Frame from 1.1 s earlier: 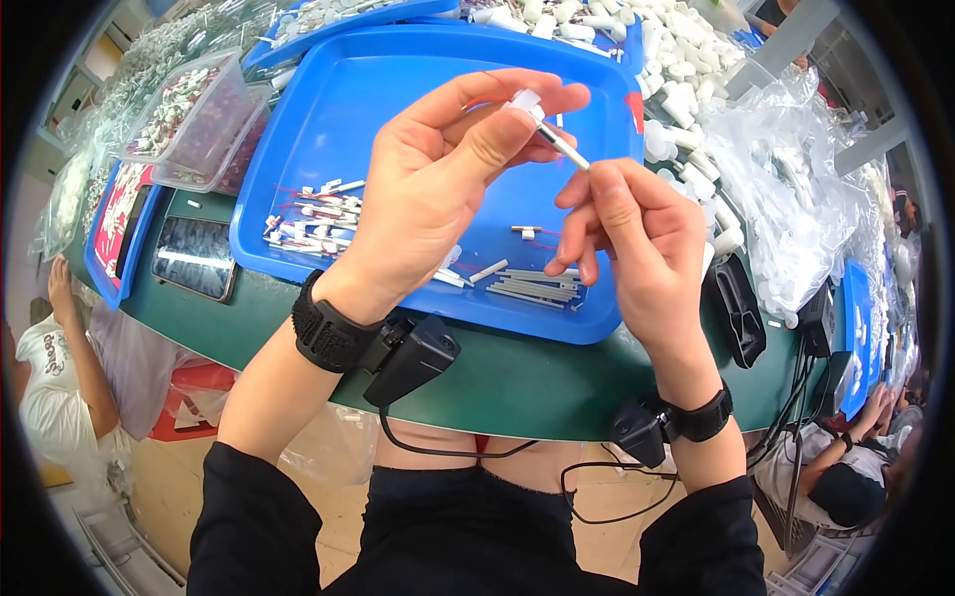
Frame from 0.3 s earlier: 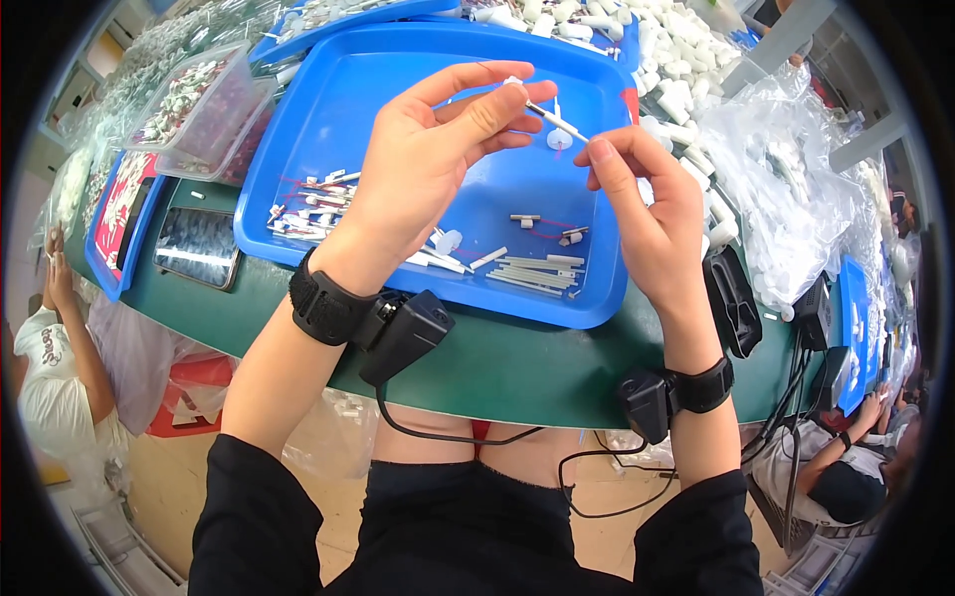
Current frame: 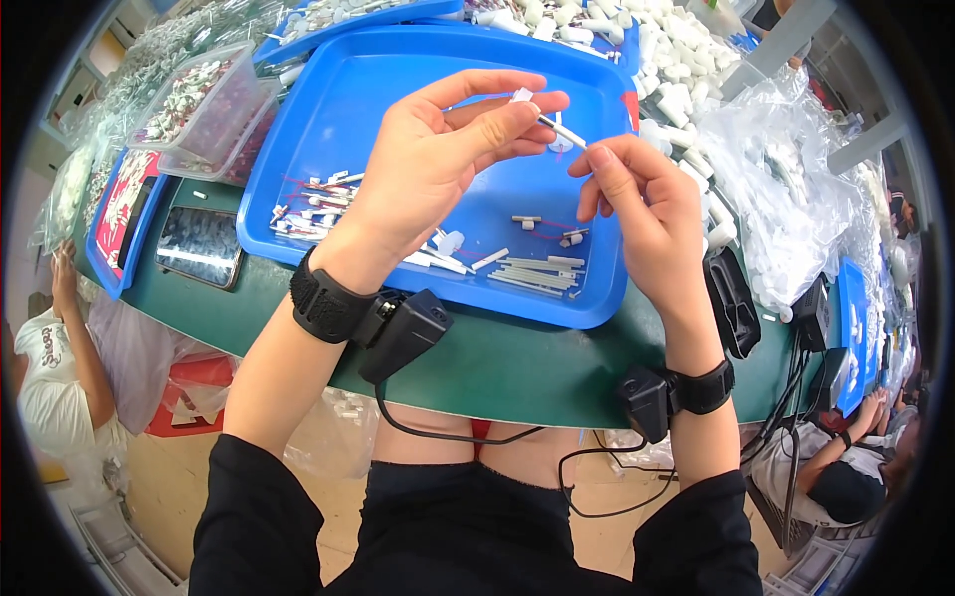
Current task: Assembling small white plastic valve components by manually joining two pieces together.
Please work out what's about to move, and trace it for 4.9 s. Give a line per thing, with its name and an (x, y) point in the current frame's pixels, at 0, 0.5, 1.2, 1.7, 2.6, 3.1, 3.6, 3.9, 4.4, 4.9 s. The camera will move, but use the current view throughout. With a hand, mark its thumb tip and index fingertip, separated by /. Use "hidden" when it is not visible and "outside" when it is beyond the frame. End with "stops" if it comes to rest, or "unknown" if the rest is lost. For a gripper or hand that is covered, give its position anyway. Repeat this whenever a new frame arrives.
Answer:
white valve stem with round cap: (549, 121) (556, 127) (555, 119) (549, 120) (438, 127) stops
white valve stem with round cap: (445, 240) (445, 240) (445, 240) (445, 240) (456, 243) (464, 185) (464, 254) stops
white valve stem with red wires: hidden hidden hidden hidden hidden hidden hidden (381, 201) (414, 135) (555, 82)
left hand: (523, 103)/(542, 81) (522, 108)/(538, 94) (501, 87)/(530, 89) (511, 96)/(530, 89) (448, 245)/(452, 221) (490, 157)/(459, 156) (360, 208)/(366, 189) (365, 209)/(376, 191) (399, 156)/(399, 159) (553, 111)/(561, 110)
right hand: (591, 158)/(576, 171) (599, 159)/(598, 152) (612, 153)/(600, 168) (618, 142)/(594, 182) (675, 127)/(676, 129) (663, 165)/(668, 167) (648, 164)/(661, 161) (641, 154)/(669, 154) (653, 135)/(678, 146) (615, 150)/(616, 116)

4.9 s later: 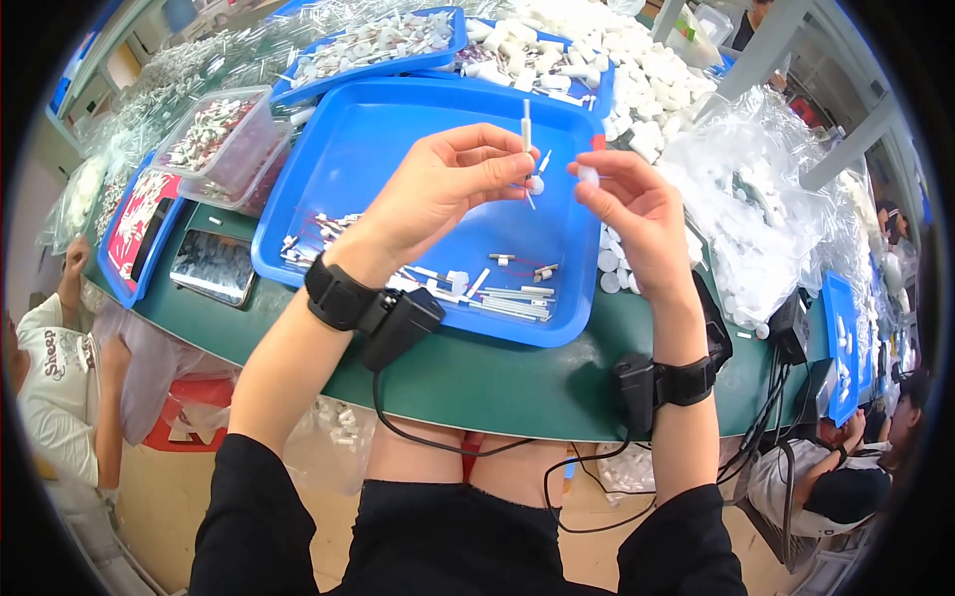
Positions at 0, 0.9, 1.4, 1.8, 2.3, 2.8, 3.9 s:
white valve stem with red wires: (527, 134) (512, 191) (497, 205) (506, 210) (511, 200) (520, 199) (524, 213)
round translucent white cap: (588, 176) (572, 180) (555, 189) (551, 194) (548, 198) (550, 197) (540, 207)
left hand: (524, 159)/(533, 158) (520, 202)/(535, 206) (524, 195)/(532, 189) (523, 204)/(533, 196) (517, 214)/(541, 189) (505, 209)/(520, 173) (508, 212)/(520, 205)
right hand: (582, 190)/(583, 160) (578, 188)/(574, 154) (561, 194)/(555, 171) (549, 206)/(555, 177) (540, 215)/(551, 181) (548, 217)/(551, 188) (540, 220)/(539, 201)

